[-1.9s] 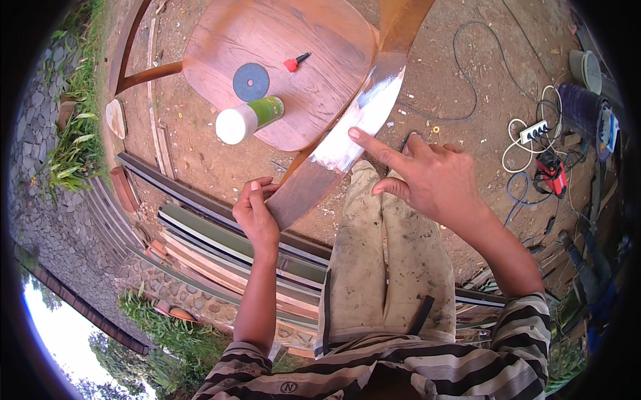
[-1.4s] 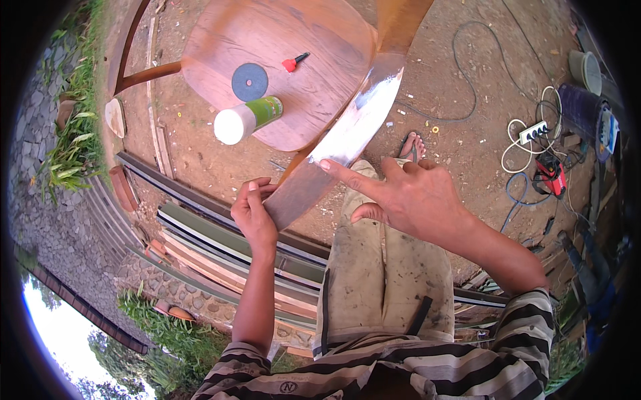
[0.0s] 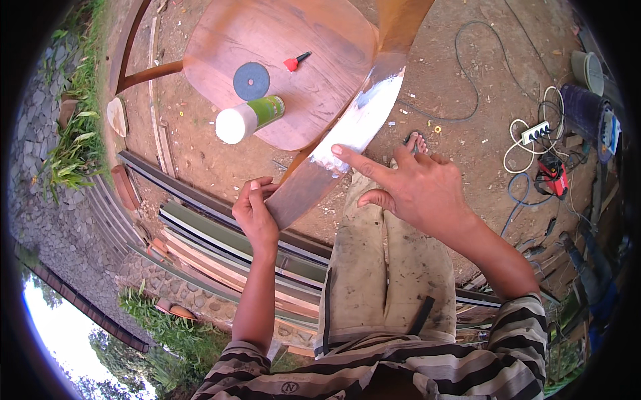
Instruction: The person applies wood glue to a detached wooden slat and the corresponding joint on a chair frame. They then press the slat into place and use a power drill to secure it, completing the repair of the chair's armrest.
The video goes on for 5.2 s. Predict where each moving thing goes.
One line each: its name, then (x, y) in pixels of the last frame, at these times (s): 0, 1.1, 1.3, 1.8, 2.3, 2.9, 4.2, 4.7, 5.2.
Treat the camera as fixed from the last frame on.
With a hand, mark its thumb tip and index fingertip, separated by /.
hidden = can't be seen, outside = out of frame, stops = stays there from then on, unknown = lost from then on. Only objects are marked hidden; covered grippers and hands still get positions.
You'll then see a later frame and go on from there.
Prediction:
left hand: (252, 182)/(269, 179) (250, 182)/(269, 181) (252, 180)/(270, 180) (252, 181)/(271, 180) (252, 181)/(268, 180) (249, 183)/(268, 182) (255, 185)/(274, 185) (258, 184)/(275, 184) (273, 180)/(290, 180)
right hand: (364, 202)/(342, 147) (403, 135)/(405, 68) (375, 164)/(370, 91) (385, 160)/(382, 88) (364, 205)/(343, 150) (385, 146)/(398, 74) (371, 172)/(378, 116) (349, 208)/(350, 166) (378, 196)/(381, 151)

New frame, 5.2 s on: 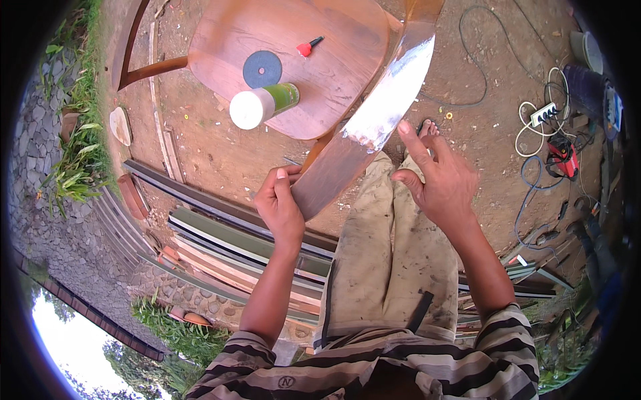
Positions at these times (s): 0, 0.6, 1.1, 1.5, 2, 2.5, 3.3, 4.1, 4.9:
left hand: (279, 169)/(298, 169) (284, 167)/(303, 168) (286, 167)/(305, 168) (292, 167)/(312, 167) (293, 169)/(311, 168) (294, 169)/(311, 170) (283, 169)/(300, 170) (231, 203)/(245, 199) (237, 196)/(258, 193)
right hand: (393, 178)/(393, 127) (383, 181)/(378, 126) (366, 192)/(348, 134) (408, 134)/(423, 60) (428, 112)/(435, 43) (419, 114)/(416, 41) (397, 228)/(401, 204) (443, 185)/(442, 176) (434, 57)/(409, 36)

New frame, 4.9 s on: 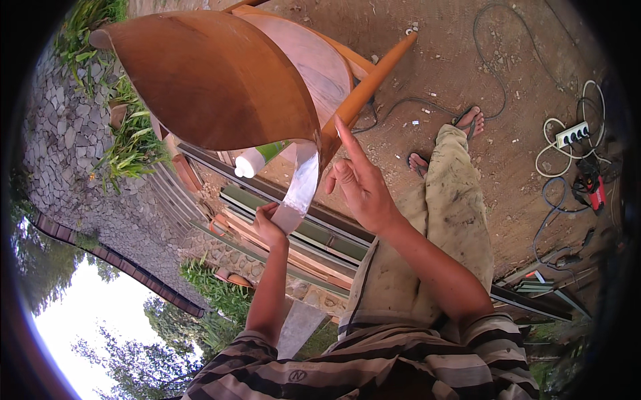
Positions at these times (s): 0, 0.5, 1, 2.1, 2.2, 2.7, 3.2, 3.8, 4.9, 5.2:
left hand: (256, 208)/(273, 204) (260, 204)/(277, 199) (258, 209)/(271, 205) (281, 215)/(285, 190) (292, 194)/(294, 174) (312, 159)/(304, 161) (325, 140)/(318, 143) (315, 153)/(308, 160) (346, 74)/(342, 63) (328, 76)/(328, 65)
right hand: (333, 163)/(341, 120) (367, 160)/(368, 112) (404, 130)/(387, 101) (402, 156)/(386, 114) (405, 151)/(392, 116) (424, 131)/(416, 103) (435, 125)/(431, 100) (436, 111)/(433, 88) (445, 102)/(438, 81) (452, 106)/(444, 86)

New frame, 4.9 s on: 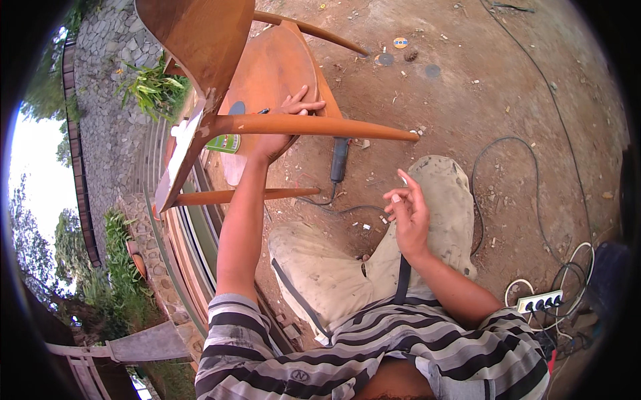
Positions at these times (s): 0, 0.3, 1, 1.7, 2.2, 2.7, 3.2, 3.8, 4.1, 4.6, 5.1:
left hand: (306, 110)/(314, 105) (290, 104)/(302, 99) (284, 115)/(298, 114) (297, 129)/(300, 112) (310, 142)/(316, 113) (209, 123)/(240, 93) (205, 97)/(243, 75) (206, 118)/(246, 93) (197, 111)/(240, 81) (203, 105)/(243, 82) (200, 110)/(230, 96)
right hand: (395, 197)/(400, 172) (400, 204)/(404, 180) (389, 235)/(399, 213) (396, 205)/(411, 183) (391, 168)/(405, 141) (358, 141)/(366, 108) (305, 125)/(312, 83) (220, 156)/(248, 102) (213, 179)/(270, 100) (255, 121)/(293, 72) (242, 92)/(283, 47)

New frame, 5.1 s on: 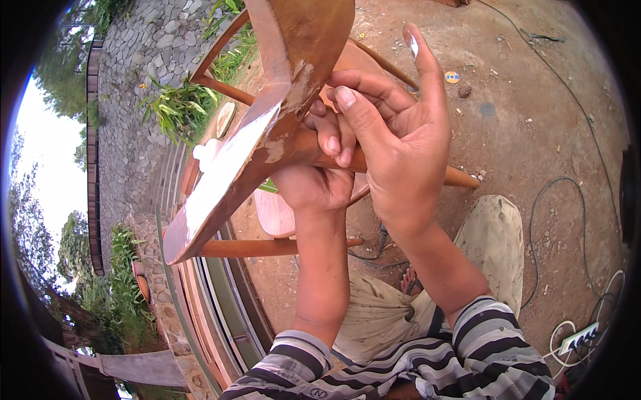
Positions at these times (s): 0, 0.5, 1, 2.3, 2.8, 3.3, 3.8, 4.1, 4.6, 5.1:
left hand: (251, 116)/(311, 98) (247, 116)/(314, 90) (248, 119)/(313, 87) (247, 122)/(310, 88) (254, 125)/(301, 83) (258, 117)/(301, 84) (262, 121)/(309, 87) (254, 121)/(315, 93) (256, 105)/(312, 101) (264, 103)/(298, 104)
right hand: (349, 89)/(402, 41) (336, 80)/(388, 25) (335, 81)/(391, 14) (331, 87)/(369, 14) (330, 89)/(399, 10) (355, 88)/(418, 27) (337, 92)/(402, 22) (386, 91)/(403, 21) (498, 182)/(504, 158) (514, 246)/(515, 236)

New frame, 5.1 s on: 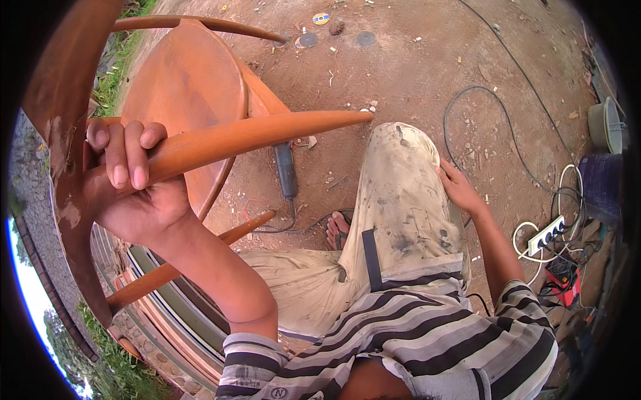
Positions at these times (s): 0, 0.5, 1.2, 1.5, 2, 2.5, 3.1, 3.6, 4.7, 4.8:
left hand: (72, 160)/(94, 142) (71, 162)/(90, 155) (73, 198)/(96, 153) (108, 212)/(101, 155) (86, 173)/(104, 132) (96, 167)/(101, 130) (96, 160)/(115, 128) (100, 160)/(120, 128) (94, 191)/(101, 150) (91, 194)/(100, 151)
right hand: (435, 169)/(433, 157) (470, 160)/(447, 162) (435, 168)/(438, 169) (371, 111)/(367, 98) (119, 114)/(108, 75) (111, 123)/(108, 96) (113, 123)/(100, 101) (113, 131)/(98, 106) (133, 127)/(119, 83) (135, 133)/(120, 88)

